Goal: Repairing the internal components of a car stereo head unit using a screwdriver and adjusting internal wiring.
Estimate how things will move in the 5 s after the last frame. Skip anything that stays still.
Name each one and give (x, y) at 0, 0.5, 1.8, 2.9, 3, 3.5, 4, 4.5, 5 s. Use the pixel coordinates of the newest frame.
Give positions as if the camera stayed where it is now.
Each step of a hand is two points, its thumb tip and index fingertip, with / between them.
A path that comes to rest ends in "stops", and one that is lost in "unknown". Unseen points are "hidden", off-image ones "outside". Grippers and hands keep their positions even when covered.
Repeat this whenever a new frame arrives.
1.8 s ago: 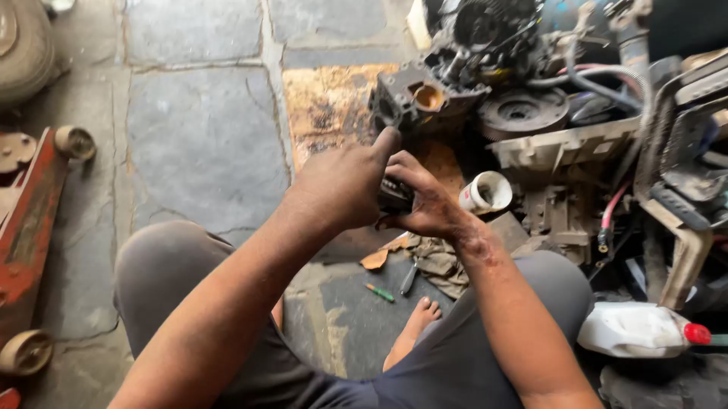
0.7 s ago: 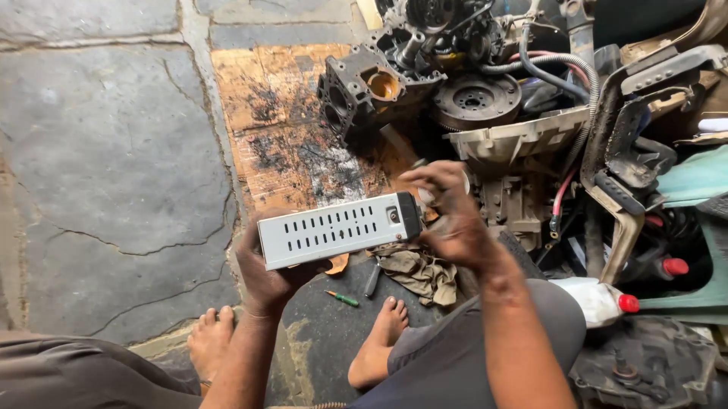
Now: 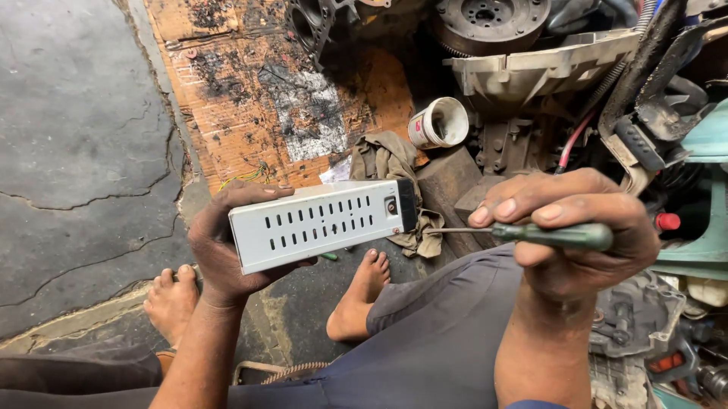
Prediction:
long screwdriver with dark green handle: (529, 234) (479, 243) (447, 233) (462, 242) (462, 241) (459, 236) (470, 231) (468, 233) (458, 236)
right hand: (530, 258)/(546, 211) (481, 259)/(494, 222) (468, 261)/(469, 222) (492, 248)/(482, 238) (490, 244)/(478, 236) (476, 264)/(492, 219) (497, 252)/(506, 207) (495, 256)/(503, 210) (467, 268)/(497, 218)

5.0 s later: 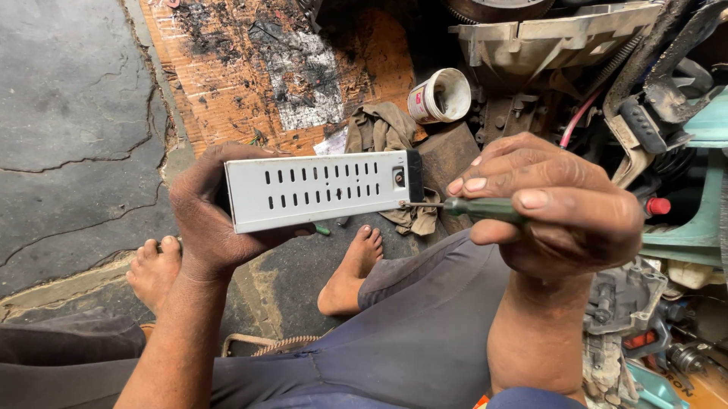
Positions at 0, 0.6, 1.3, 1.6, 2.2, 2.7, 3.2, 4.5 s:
right hand: (481, 244)/(520, 188) (489, 255)/(502, 209) (523, 243)/(509, 195) (500, 250)/(530, 204) (505, 249)/(523, 217) (489, 235)/(528, 200) (485, 250)/(520, 207) (484, 232)/(515, 189)

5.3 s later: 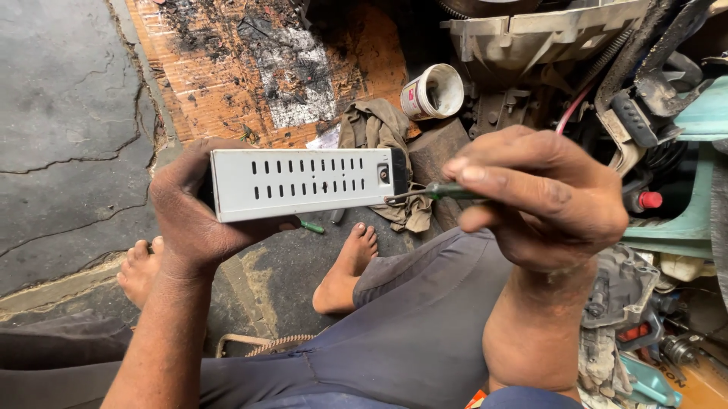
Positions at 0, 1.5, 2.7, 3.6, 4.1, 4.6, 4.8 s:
silver car stereo with black faceplate: (309, 183) (333, 216) (316, 217) (322, 214) (327, 221) (300, 214) (296, 228)
long screwdriver with dark green handle: (444, 191) (515, 322) (422, 278) (419, 268) (425, 262) (449, 276) (513, 286)
left hand: (297, 217)/(252, 156) (298, 226)/(300, 141) (335, 217)/(280, 128) (347, 209)/(288, 126) (357, 205)/(291, 132) (294, 175)/(253, 115) (264, 207)/(250, 123)
right hand: (459, 220)/(472, 172) (551, 368)/(557, 308) (446, 291)/(427, 274) (459, 281)/(429, 262) (481, 289)/(438, 258) (467, 296)/(450, 271) (484, 290)/(515, 285)

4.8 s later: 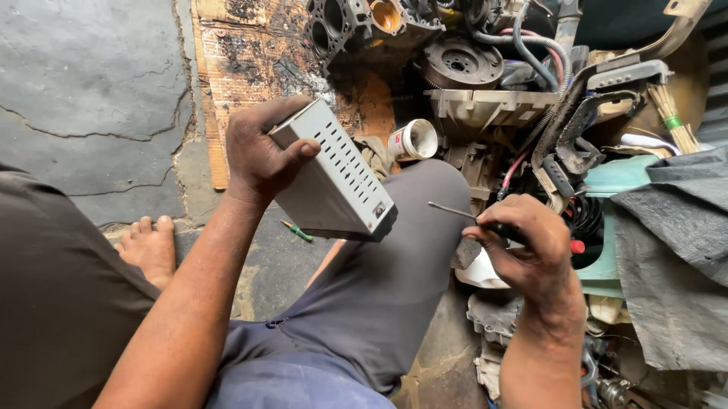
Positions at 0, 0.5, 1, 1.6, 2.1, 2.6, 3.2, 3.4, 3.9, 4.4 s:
silver car stereo with black faceplate: (332, 176) (328, 176) (316, 177) (345, 214) (338, 227) stops
long screwdriver with dark green handle: (483, 222) (474, 179) (374, 297) (462, 234) (452, 272) (441, 259) (434, 257) stops
left hand: (324, 142)/(309, 103) (300, 154)/(305, 105) (284, 150)/(293, 121) (336, 148)/(349, 156) (383, 168)/(366, 171) (374, 158)/(351, 164) (373, 159)/(354, 161) (374, 162)/(351, 161) (373, 159)/(350, 161) (365, 155)/(350, 166)
right hand: (463, 231)/(485, 217) (450, 184)/(461, 167) (361, 292)/(340, 291) (455, 249)/(498, 213) (454, 287)/(490, 257) (444, 276)/(475, 249) (435, 271)/(472, 246) (431, 267)/(472, 244) (451, 279)/(474, 243) (449, 272)/(482, 249)

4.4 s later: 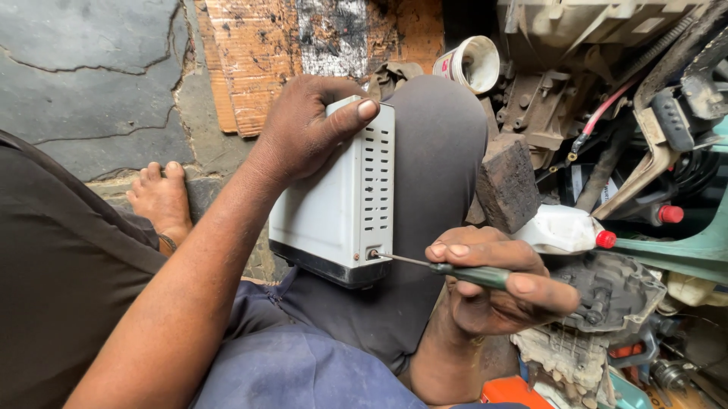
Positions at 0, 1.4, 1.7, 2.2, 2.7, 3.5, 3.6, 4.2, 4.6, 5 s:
long screwdriver with dark green handle: (455, 270) (401, 282) (406, 282) (413, 270) (412, 281) (454, 206) (452, 204) (450, 196) stops
left hand: (376, 109)/(363, 120) (356, 102)/(347, 130) (356, 102)/(350, 128) (353, 101)/(350, 129) (357, 100)/(342, 130) (360, 98)/(352, 128) (363, 100)/(347, 132) stops
right hand: (472, 296)/(528, 274) (427, 318)/(439, 282) (444, 297)/(447, 283) (445, 311)/(462, 284) (446, 321)/(466, 281) (360, 267)/(364, 249) (361, 262)/(367, 247) (367, 255)/(365, 237) (383, 247)/(365, 238) (374, 249)/(358, 237)

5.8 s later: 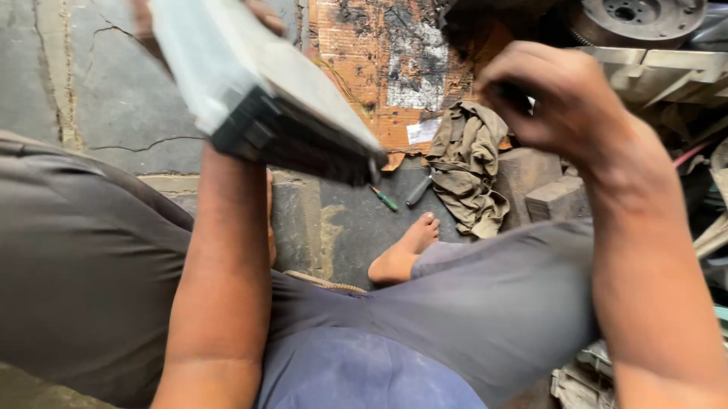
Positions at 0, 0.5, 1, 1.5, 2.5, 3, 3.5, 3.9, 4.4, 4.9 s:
silver car stereo with black faceplate: (259, 89) (173, 34) (226, 35) (340, 60) (466, 117) (477, 180) (517, 255) (610, 246) (604, 260) (604, 256)
long screwdriver with dark green handle: (514, 98) (469, 146) (433, 184) (403, 216) (575, 142) (619, 214) (706, 323) outside outside outside
left hand: (211, 49)/(260, 25) (100, 75)/(162, 20) (128, 59)/(200, 21) (241, 51)/(293, 7) (399, 92)/(428, 107) (434, 134)/(441, 142) (515, 212)/(470, 218) (531, 279)/(555, 207) (528, 286)/(563, 217) (520, 284)/(558, 210)
right hand: (485, 98)/(482, 85) (260, 160)/(260, 153) (271, 136)/(279, 130) (406, 249)/(394, 225) (542, 155)/(545, 126) (540, 227)/(582, 166) (578, 324)/(694, 235) (657, 332)/outside outside outside

